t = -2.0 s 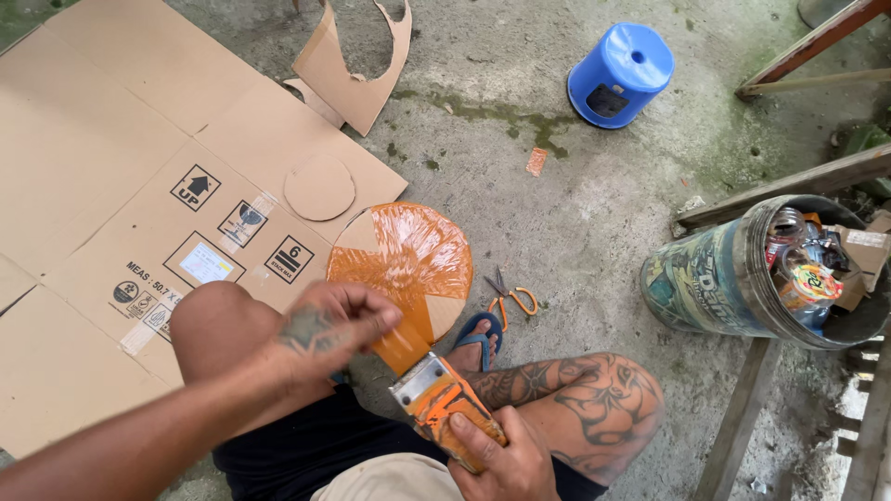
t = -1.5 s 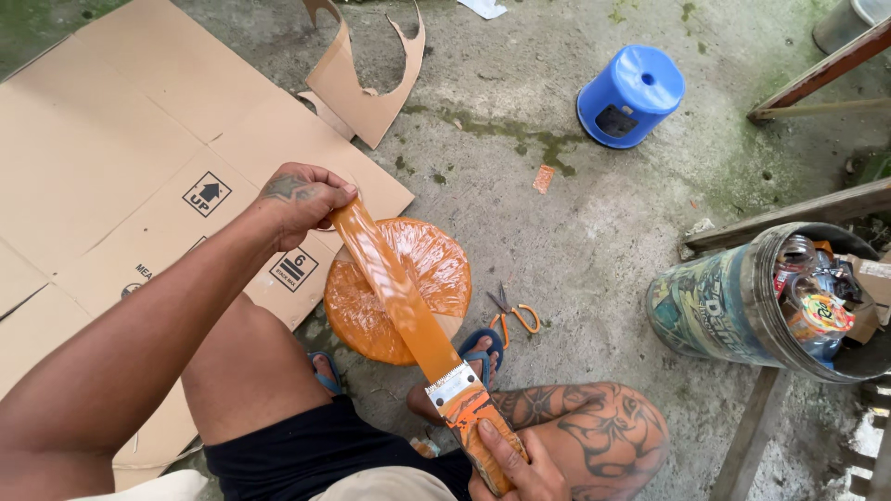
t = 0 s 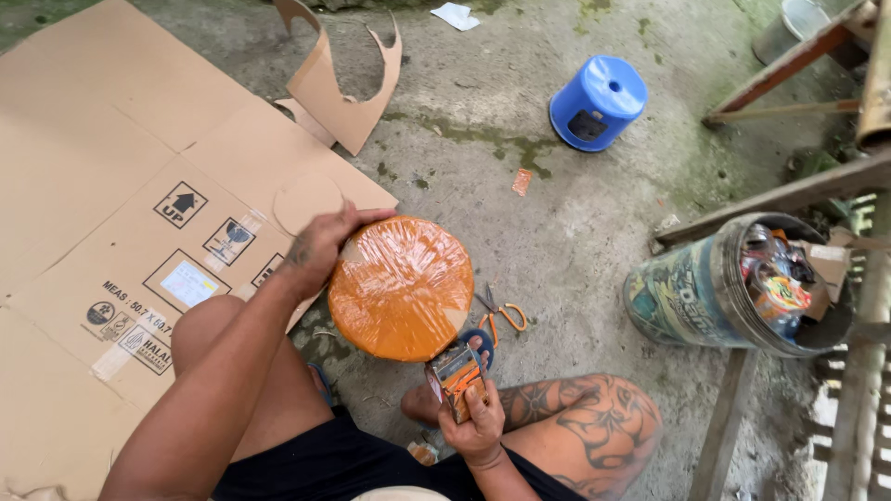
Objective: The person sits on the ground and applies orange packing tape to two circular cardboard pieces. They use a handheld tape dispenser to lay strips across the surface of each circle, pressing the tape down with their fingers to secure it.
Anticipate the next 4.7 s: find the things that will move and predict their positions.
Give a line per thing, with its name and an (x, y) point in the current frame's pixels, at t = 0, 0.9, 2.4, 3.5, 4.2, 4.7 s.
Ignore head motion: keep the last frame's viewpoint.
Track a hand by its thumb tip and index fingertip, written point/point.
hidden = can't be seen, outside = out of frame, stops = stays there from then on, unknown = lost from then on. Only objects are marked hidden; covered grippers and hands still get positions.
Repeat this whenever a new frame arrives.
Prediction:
orange tape dispenser: (458, 380) (458, 387) (488, 411) (447, 433) (447, 421) (447, 422)
taped cylindrical cardboard package: (401, 288) (414, 273) stops
left hand: (353, 204)/(377, 204) (461, 346)/(448, 300) (424, 377)/(416, 324) (398, 207)/(396, 213) (403, 176)/(396, 180) (404, 191)/(398, 193)
right hand: (448, 395)/(468, 382) (454, 405)/(462, 383) (492, 451)/(512, 411) (446, 483)/(455, 436) (440, 468)/(459, 422) (440, 468)/(458, 423)

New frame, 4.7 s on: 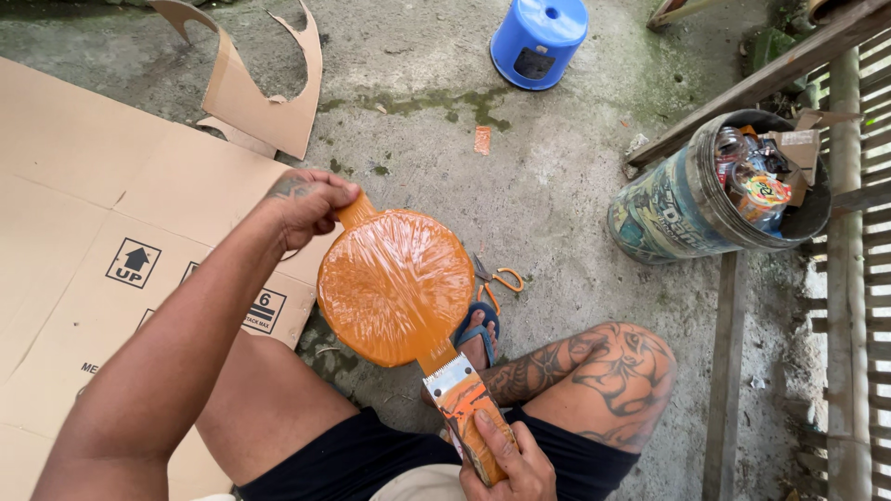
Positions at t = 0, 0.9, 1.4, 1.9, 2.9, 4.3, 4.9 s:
orange tape dispenser: (468, 412) (452, 366) (451, 362) (453, 356) hidden (542, 354) (542, 354)
taped cylindrical cardboard package: (395, 287) (397, 281) (399, 274) (397, 262) (382, 269) (399, 285) (414, 276)
left hand: (360, 190)/(355, 195) (353, 186)/(379, 177) (360, 197)/(356, 168) (446, 397)/(450, 283) (441, 330)/(451, 295) (279, 299)/(291, 257) (413, 333)/(334, 295)
right hand: (473, 456)/(479, 411) (440, 384)/(460, 373) (439, 377)/(457, 365) (442, 374)/(463, 363) (501, 330)/(509, 303) (449, 346)/(484, 243) (374, 221)/(387, 204)

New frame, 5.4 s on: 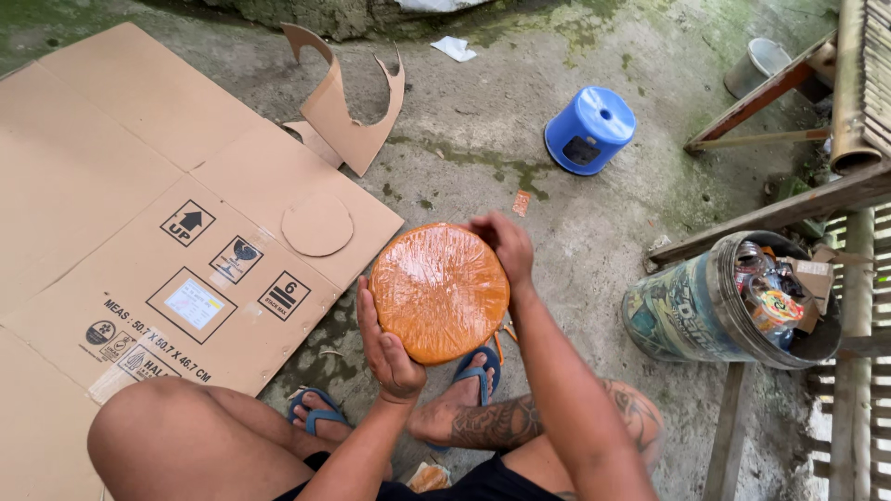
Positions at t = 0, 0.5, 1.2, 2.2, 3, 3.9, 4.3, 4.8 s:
taped cylindrical cardboard package: (440, 292) (440, 290) (451, 275) (429, 323) (417, 329) (361, 336) (352, 338) (358, 307)
round cardboard disc: (317, 224) (317, 224) (317, 224) (317, 224) (325, 208) (430, 304) (410, 305) (417, 310)
left hand: (387, 334)/(368, 289) (394, 335)/(366, 282) (400, 252)/(404, 263) (417, 360)/(386, 324) (410, 364)/(395, 333) (387, 357)/(361, 293) (377, 360)/(347, 296) (378, 368)/(354, 309)
right hand: (483, 223)/(472, 222) (524, 302)/(521, 253) (509, 262)/(466, 273) (448, 275)/(457, 273) (352, 221)/(357, 215) (497, 353)/(479, 329) (456, 294)/(461, 255) (475, 336)/(478, 279)

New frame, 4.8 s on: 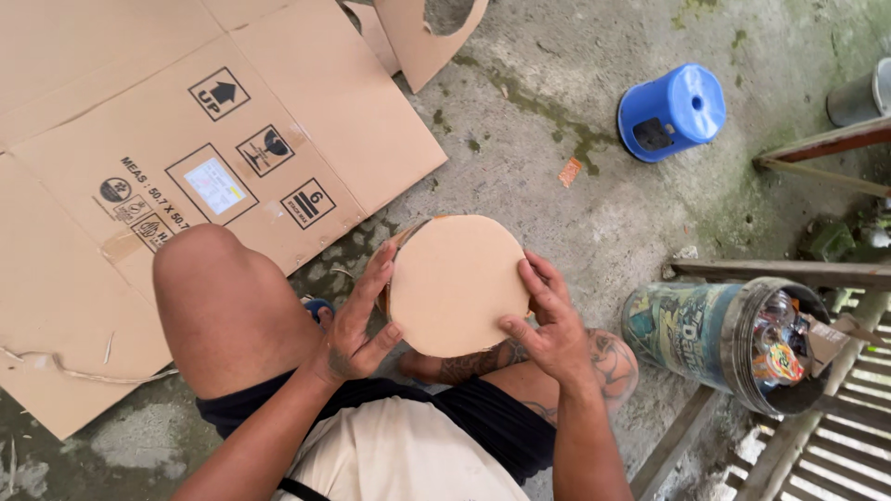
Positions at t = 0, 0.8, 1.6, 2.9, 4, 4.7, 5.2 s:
orange tape dispenser: hidden hidden hidden hidden (579, 297) (604, 341) (501, 358)
taped cylindrical cardboard package: (395, 257) (422, 284) (435, 284) hidden hidden hidden hidden
round cardboard disc: (458, 285) (450, 367) (454, 284) stops
left hand: (404, 329)/(394, 263) (405, 454)/(387, 380) (404, 360)/(383, 273) (318, 229)/(331, 216) (441, 416)/(457, 380) (584, 336)/(586, 313) (467, 235)/(457, 246)
right hand: (501, 317)/(521, 262) (478, 424)/(511, 345) (481, 336)/(507, 258) (505, 272)/(508, 266) (561, 318)/(563, 311) (596, 379)/(644, 355) (495, 402)/(535, 367)

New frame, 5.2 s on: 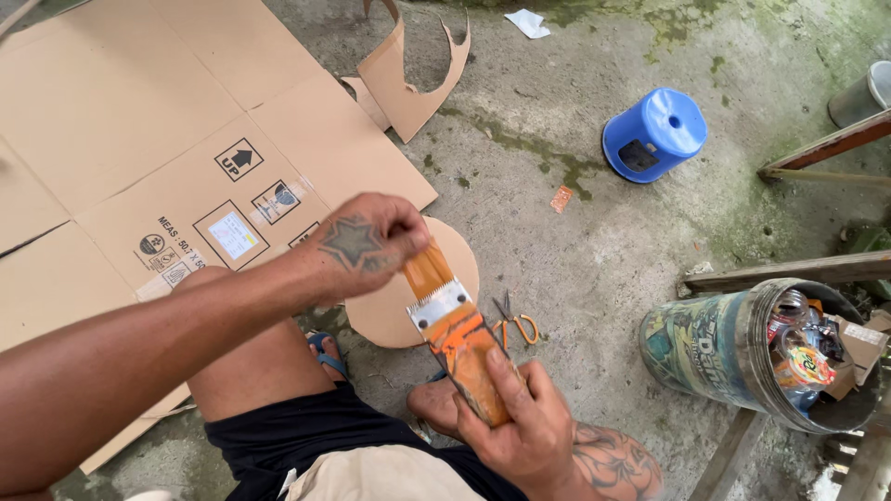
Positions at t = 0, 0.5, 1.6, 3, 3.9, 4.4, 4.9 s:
orange tape dispenser: (462, 348) (476, 395) (474, 398) (465, 378) (488, 363) (531, 201) (497, 209)
taped cylindrical cardboard package: hidden hidden hidden hidden hidden (398, 329) (401, 289)
left hand: (423, 237)/(418, 249) (382, 187)/(375, 193) (399, 229)/(393, 235) (420, 343)/(460, 311) (443, 334)/(456, 302) (383, 340)/(332, 287) (359, 265)/(358, 234)
right hand: (464, 396)/(490, 350) (480, 433)/(491, 415) (470, 421)/(474, 416) (459, 397)/(487, 385) (480, 373)/(494, 347) (509, 215)/(551, 207) (478, 230)/(512, 214)

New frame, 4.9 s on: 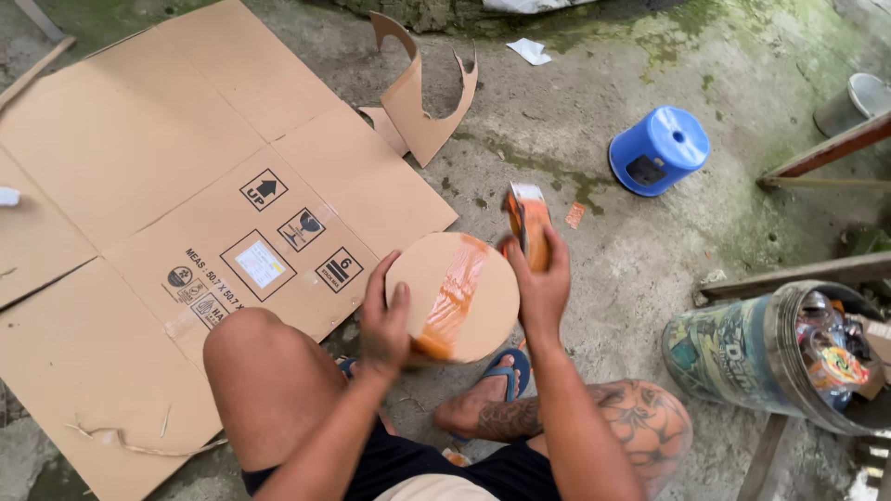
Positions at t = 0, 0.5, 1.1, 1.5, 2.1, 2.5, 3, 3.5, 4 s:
orange tape dispenser: (529, 227) (569, 311) (544, 378) (532, 418) (498, 414) (506, 415) (505, 415) (496, 411) (495, 404)
left hand: (404, 286)/(398, 256) (382, 294)/(379, 247) (447, 352)/(440, 308) (492, 401)/(497, 386) (427, 268)/(422, 278) (406, 196)/(401, 207) (411, 199)/(403, 210) (421, 237)/(417, 246) (419, 223)/(430, 222)
right hand: (512, 248)/(542, 231) (550, 337)/(588, 317) (534, 414)/(578, 394) (518, 454)/(549, 446) (505, 459)/(526, 420) (513, 455)/(534, 415) (509, 456)/(532, 414) (488, 435)/(516, 414) (485, 429)/(519, 407)

